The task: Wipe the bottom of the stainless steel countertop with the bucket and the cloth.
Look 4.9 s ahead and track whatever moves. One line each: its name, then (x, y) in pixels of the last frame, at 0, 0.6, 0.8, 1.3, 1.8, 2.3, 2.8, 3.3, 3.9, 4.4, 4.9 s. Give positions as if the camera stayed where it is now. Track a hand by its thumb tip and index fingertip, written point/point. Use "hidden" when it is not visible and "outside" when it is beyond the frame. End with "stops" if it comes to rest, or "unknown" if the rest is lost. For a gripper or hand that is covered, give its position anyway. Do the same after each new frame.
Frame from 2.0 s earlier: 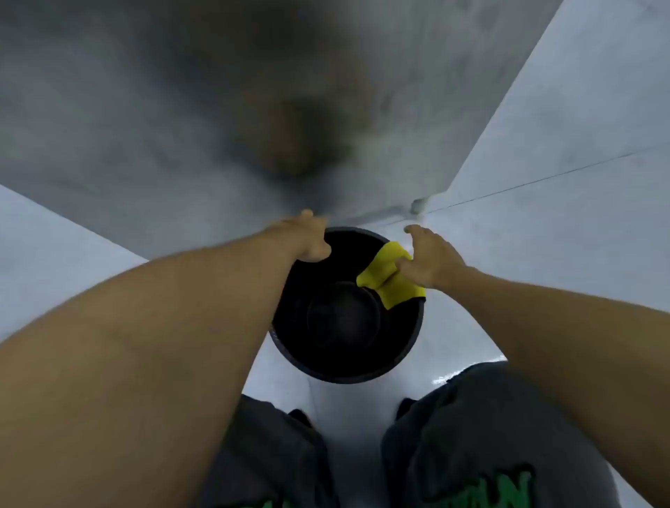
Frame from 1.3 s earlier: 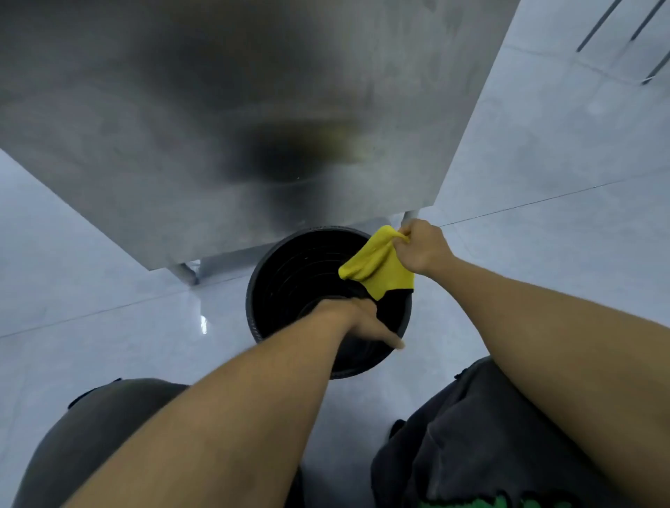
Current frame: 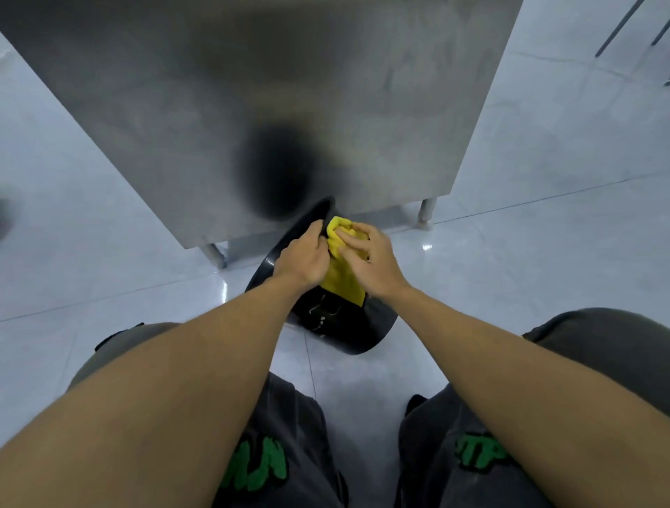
black plastic bucket: (327, 288) (320, 286) (326, 286) (318, 281) (325, 280) (326, 273) (329, 282) stops
yellow cloth with black trim: (343, 264) (366, 267) (342, 249) (369, 283) (348, 261) (345, 278) (363, 270) (354, 261) (378, 278) (344, 272) (359, 291)
left hand: (322, 236)/(324, 226) (308, 241)/(307, 229) (307, 244)/(306, 236) (299, 251)/(292, 217) (300, 253)/(292, 228) (307, 245)/(292, 212) (299, 249)/(292, 230) (304, 254)/(292, 218) (298, 255)/(289, 235) (307, 253)/(290, 214) (306, 249)/(289, 217)
right hand: (338, 246)/(335, 231) (350, 247)/(351, 230) (322, 246)/(320, 225) (373, 259)/(376, 251) (328, 264)/(326, 236) (325, 279)/(322, 255) (343, 252)/(342, 236) (334, 246)/(333, 228) (371, 258)/(374, 250) (323, 264)/(323, 243) (343, 280)/(348, 268)

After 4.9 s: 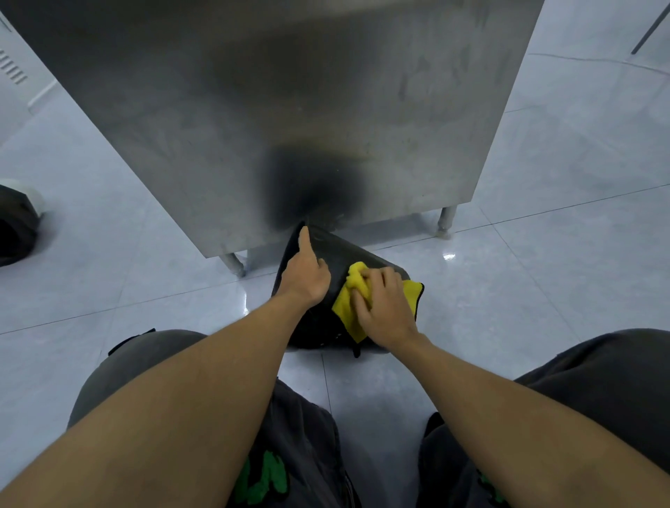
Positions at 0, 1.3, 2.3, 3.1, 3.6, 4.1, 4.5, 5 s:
yellow cloth with black trim: (373, 302) (387, 296) (360, 281) (358, 282) (382, 290) (397, 296) (363, 279) (378, 290)
right hand: (356, 290)/(362, 278) (391, 279)/(399, 265) (337, 267)/(335, 246) (335, 274)/(336, 250) (373, 275)/(376, 255) (387, 276)/(389, 258) (338, 278)/(335, 253) (367, 276)/(373, 258)

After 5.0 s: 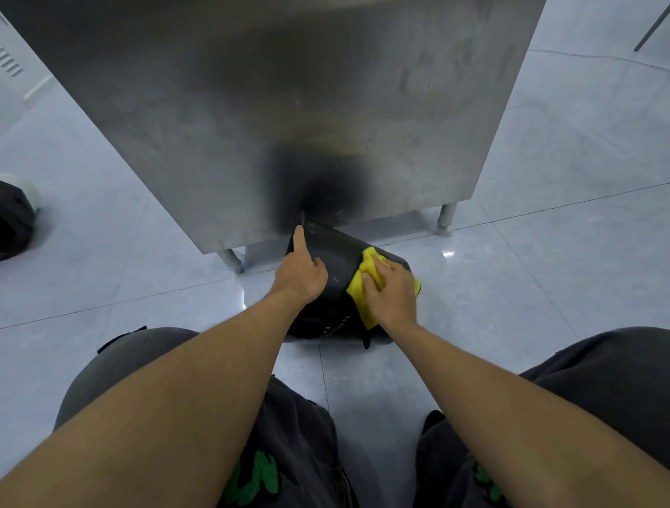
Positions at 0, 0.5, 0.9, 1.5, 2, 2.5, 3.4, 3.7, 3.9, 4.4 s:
yellow cloth with black trim: (377, 287) (381, 289) (370, 282) (380, 284) (394, 290) (369, 273) (389, 288) (385, 285) (364, 280) (396, 285)
left hand: (317, 259)/(297, 222) (314, 261)/(298, 223) (318, 260)/(300, 221) (319, 262)/(308, 235) (321, 262)/(309, 235) (328, 271)/(309, 243) (324, 269)/(305, 232) (324, 265)/(304, 227) (328, 258)/(313, 234) (336, 263)/(321, 220)
right hand: (366, 273)/(372, 255) (362, 271)/(371, 255) (336, 292)/(336, 264) (356, 262)/(354, 248) (386, 263)/(390, 254) (342, 268)/(344, 243) (375, 267)/(384, 252) (364, 267)/(368, 248) (340, 271)/(337, 245) (403, 268)/(406, 268)

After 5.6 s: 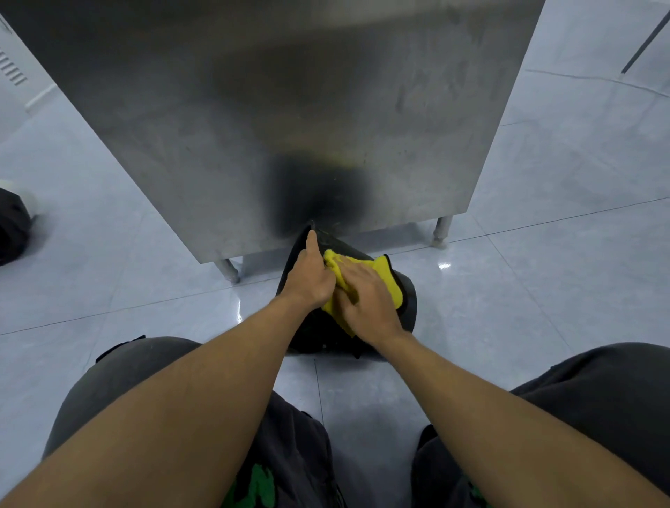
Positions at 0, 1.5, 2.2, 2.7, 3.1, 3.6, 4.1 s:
yellow cloth with black trim: (359, 287) (392, 308) (388, 297) (375, 298) (388, 302) (380, 297) (379, 300)
left hand: (326, 266)/(309, 228) (326, 268)/(316, 239) (330, 274)/(316, 244) (322, 275)/(306, 253) (318, 274)/(302, 235) (325, 277)/(312, 248) (328, 273)/(309, 243)
right hand: (338, 288)/(333, 258) (400, 283)/(405, 289) (388, 272)/(392, 279) (352, 288)/(358, 265) (383, 288)/(392, 272) (347, 296)/(372, 264) (347, 300)/(369, 264)

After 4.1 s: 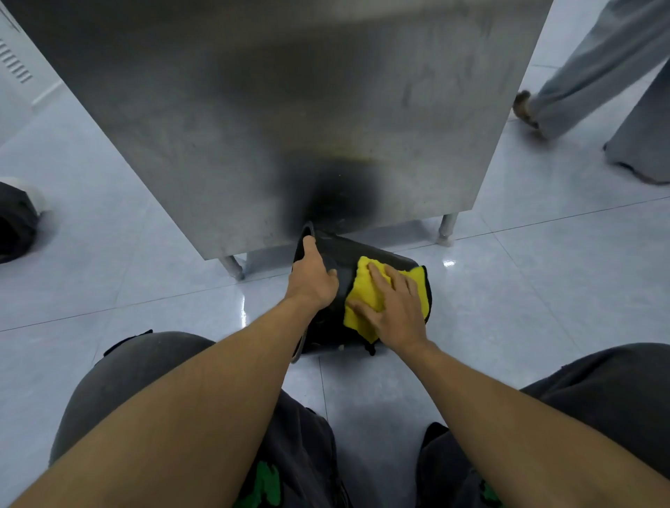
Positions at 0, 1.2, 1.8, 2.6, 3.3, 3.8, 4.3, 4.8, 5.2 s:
black plastic bucket: (351, 292) (350, 322) (349, 315) (350, 306) (349, 301) (350, 301) (350, 295) (347, 295) (343, 294)
yellow cloth with black trim: (384, 297) (355, 278) (390, 303) (372, 295) (367, 300) (401, 304) (377, 297) (388, 300) (390, 290)
left hand: (333, 270)/(314, 240) (328, 265)/(318, 252) (340, 275)/(317, 254) (338, 269)/(323, 248) (335, 265)/(319, 247) (335, 262)/(308, 232) (339, 271)/(319, 241) (339, 267)/(316, 227) (339, 267)/(316, 232)
right hand: (352, 296)/(374, 261) (350, 294)/(337, 255) (376, 285)/(385, 280) (346, 293)/(358, 272) (340, 302)/(354, 274) (403, 287)/(415, 282) (342, 304)/(365, 267) (382, 279)/(390, 268) (370, 273)/(387, 258)

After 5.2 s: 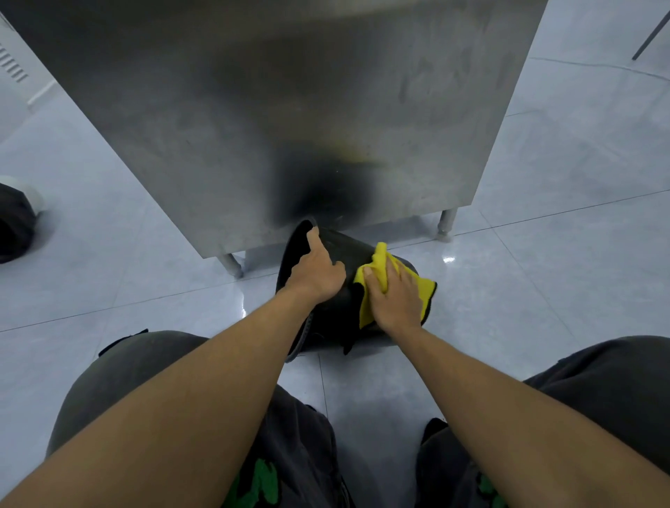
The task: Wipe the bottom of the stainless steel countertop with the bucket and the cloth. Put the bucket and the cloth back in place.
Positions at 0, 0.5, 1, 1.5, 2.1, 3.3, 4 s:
yellow cloth with black trim: (389, 287) (352, 289) (369, 290) (396, 294) (388, 287) (418, 269) (391, 290)
left hand: (337, 264)/(314, 229) (330, 260)/(305, 234) (326, 265)/(302, 225) (332, 261)/(310, 225) (328, 261)/(315, 240) (363, 276)/(365, 273) (381, 349)/(370, 330)
right hand: (369, 269)/(386, 254) (337, 284)/(337, 261) (355, 282)/(356, 260) (396, 270)/(406, 266) (368, 270)/(380, 254) (443, 250)/(430, 252) (382, 281)/(392, 259)

